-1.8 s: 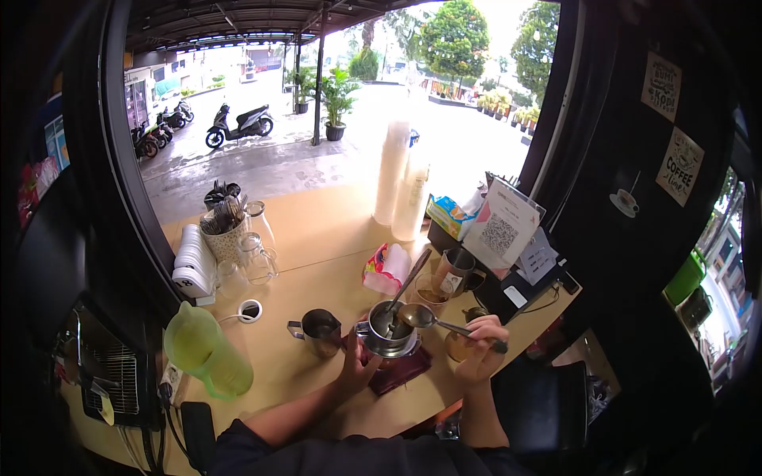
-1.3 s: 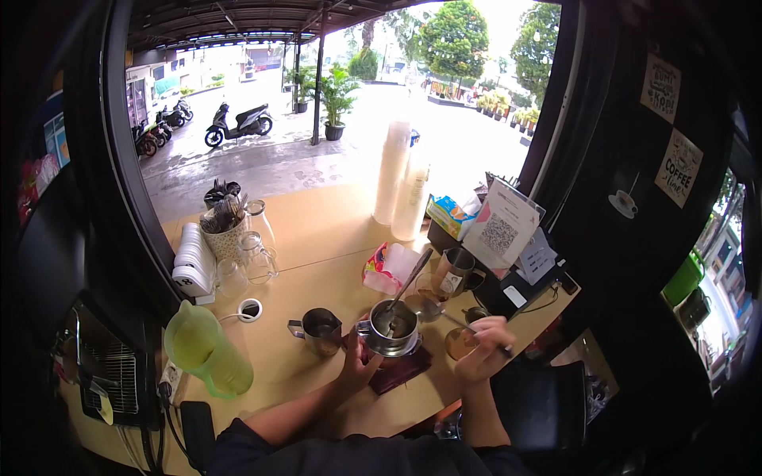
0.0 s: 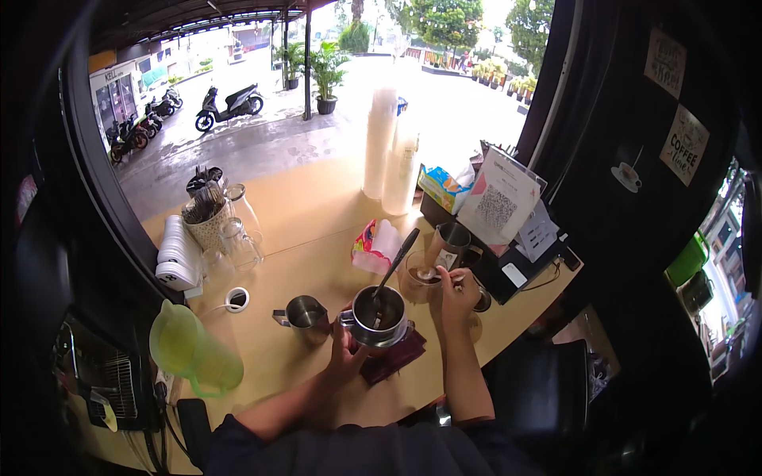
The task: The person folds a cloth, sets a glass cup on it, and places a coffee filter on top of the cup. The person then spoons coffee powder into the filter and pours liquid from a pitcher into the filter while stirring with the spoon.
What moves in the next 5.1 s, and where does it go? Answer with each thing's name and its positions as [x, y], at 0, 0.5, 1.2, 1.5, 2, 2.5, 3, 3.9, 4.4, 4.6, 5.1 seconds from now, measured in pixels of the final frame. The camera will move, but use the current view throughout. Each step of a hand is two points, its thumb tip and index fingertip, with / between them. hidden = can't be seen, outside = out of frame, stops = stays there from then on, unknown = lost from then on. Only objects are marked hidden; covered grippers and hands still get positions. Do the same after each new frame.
metal coffee spoon: [435, 277] [432, 280] [442, 280] [442, 281] [440, 282] [443, 282] [442, 282] [443, 304] [463, 286] [460, 273] [437, 274]
right hand: [442, 269]/[452, 277] [436, 271]/[443, 277] [451, 269]/[453, 275] [454, 269]/[454, 277] [453, 271]/[452, 280] [459, 271]/[456, 279] [457, 271]/[455, 280] [496, 292]/[483, 301] [512, 284]/[498, 288] [490, 260]/[485, 271] [453, 256]/[456, 269]

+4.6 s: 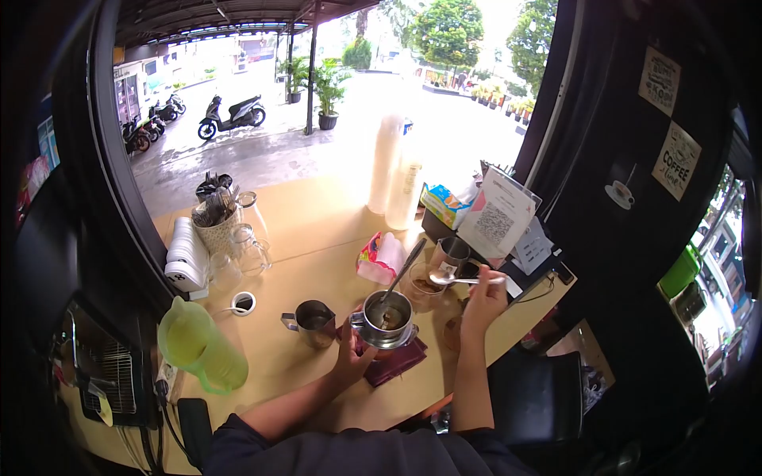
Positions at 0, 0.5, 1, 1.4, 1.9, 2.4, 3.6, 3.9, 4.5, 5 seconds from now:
metal coffee spoon: [462, 281] [438, 284] [437, 283] [438, 284] [438, 284] [449, 283] [460, 311] [456, 286] [435, 290] [430, 289]
right hand: [489, 269]/[484, 279] [454, 267]/[457, 279] [452, 269]/[456, 281] [452, 271]/[456, 282] [451, 272]/[455, 285] [465, 272]/[463, 286] [483, 325]/[478, 319] [485, 286]/[474, 290] [445, 295]/[446, 285] [441, 298]/[445, 287]

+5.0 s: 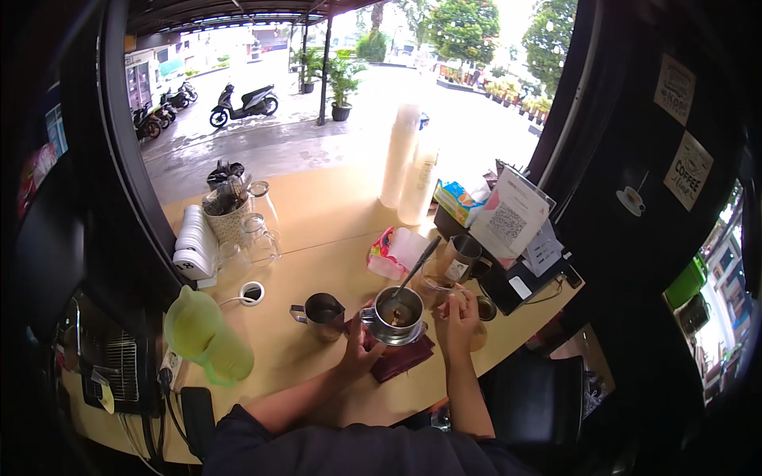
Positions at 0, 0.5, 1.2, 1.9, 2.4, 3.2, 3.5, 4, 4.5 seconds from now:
long metal stirring spoon: [416, 268] [416, 268] [412, 268] [426, 296] [423, 295] [429, 286] [430, 285] [429, 286] [423, 299]
small steel pitcher: [324, 315] [324, 315] [324, 315] [318, 320] [336, 287] [363, 277] [369, 276] stops
left hand: [385, 342]/[367, 303] [387, 344]/[358, 302] [290, 311]/[292, 299] [285, 298]/[288, 312] [303, 250]/[301, 271] [346, 236]/[332, 262] [356, 233]/[340, 257] [365, 236]/[348, 258] [363, 239]/[345, 261]
right hand: [451, 297]/[456, 285] [471, 302]/[484, 294] [426, 259]/[417, 252] [468, 286]/[464, 284] [452, 288]/[453, 277] [464, 257]/[459, 252] [463, 256]/[458, 251] [462, 259]/[458, 253] [448, 286]/[438, 288]

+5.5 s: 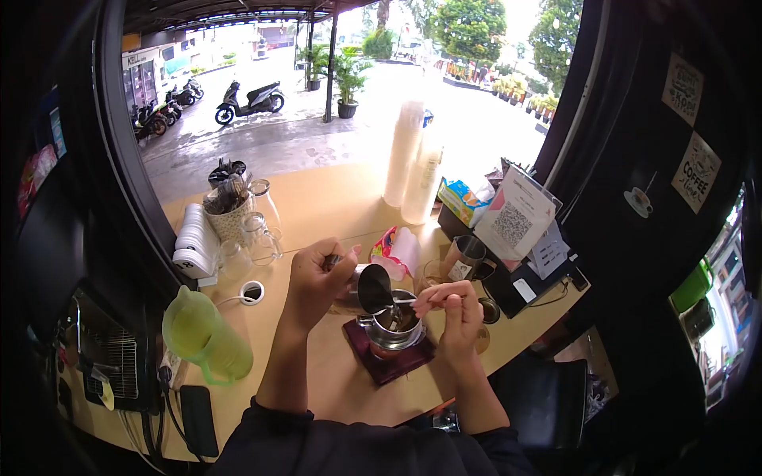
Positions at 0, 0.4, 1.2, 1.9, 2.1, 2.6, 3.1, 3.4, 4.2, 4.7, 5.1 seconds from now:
long metal stirring spoon: [412, 302] [412, 299] [418, 304] [417, 307] [411, 303] [412, 299] [412, 298] [411, 304] [410, 309] [411, 320] [411, 306]
right hand: [456, 292]/[439, 295] [460, 292]/[441, 292] [468, 295]/[445, 295] [466, 293]/[445, 296] [465, 293]/[443, 295] [469, 288]/[446, 291] [471, 284]/[448, 290] [469, 284]/[446, 291] [418, 329]/[422, 318] [427, 356]/[426, 333] [463, 314]/[444, 309]

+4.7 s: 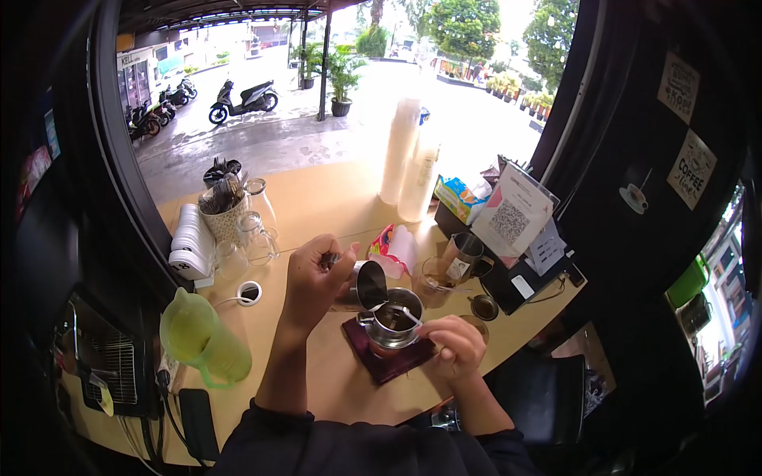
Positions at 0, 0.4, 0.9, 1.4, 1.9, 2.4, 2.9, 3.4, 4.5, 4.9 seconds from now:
long metal stirring spoon: [413, 319] [413, 305] [414, 297] [416, 297] [421, 295] [423, 298] [428, 301] [428, 303] [418, 315] [416, 313]
small steel pitcher: [362, 284] [363, 285] [363, 287] [364, 288] [366, 287] [366, 288] [366, 287] [364, 282] [333, 288] [332, 290]
left hand: [354, 251]/[332, 270] [355, 251]/[333, 271] [356, 250]/[338, 270] [355, 252]/[337, 271] [357, 248]/[339, 270] [362, 254]/[340, 268] [362, 255]/[339, 269] [355, 248]/[337, 266] [303, 270]/[303, 286] [301, 275]/[302, 283]
right hand: [431, 354]/[429, 331] [466, 311]/[446, 307] [477, 286]/[451, 288] [478, 284]/[451, 288] [484, 285]/[457, 288] [484, 286]/[457, 288] [485, 286]/[459, 289] [485, 287]/[457, 289] [447, 340]/[434, 319] [433, 347]/[430, 325]

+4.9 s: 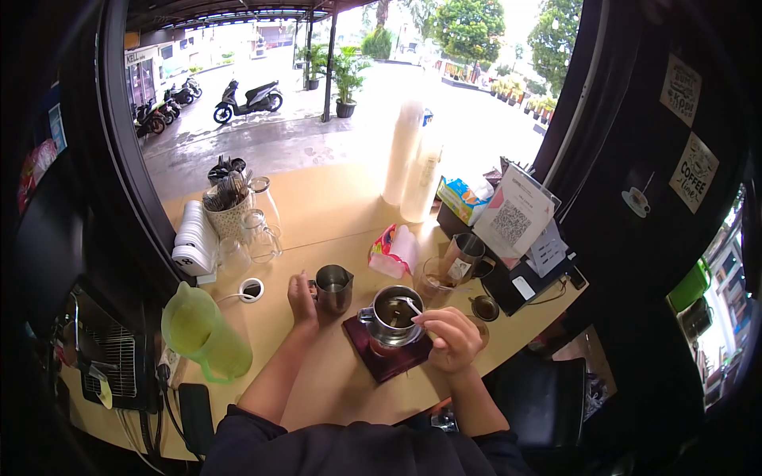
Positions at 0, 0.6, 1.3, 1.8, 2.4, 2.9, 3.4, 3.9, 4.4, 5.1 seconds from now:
long metal stirring spoon: [416, 309] [413, 316] [421, 306] [411, 298] [425, 305] [412, 315] [410, 316] [407, 302] [412, 292] [421, 303]
left hand: [303, 272]/[304, 280] [391, 342]/[379, 274] [393, 343]/[388, 281] unknown
right hand: [432, 343]/[429, 322] [426, 359]/[426, 330] [485, 309]/[459, 304] [457, 289]/[438, 290] [442, 347]/[441, 324] [410, 369]/[421, 338] [415, 369]/[424, 339] [450, 314]/[435, 302] [465, 280]/[442, 285] [484, 294]/[460, 292]

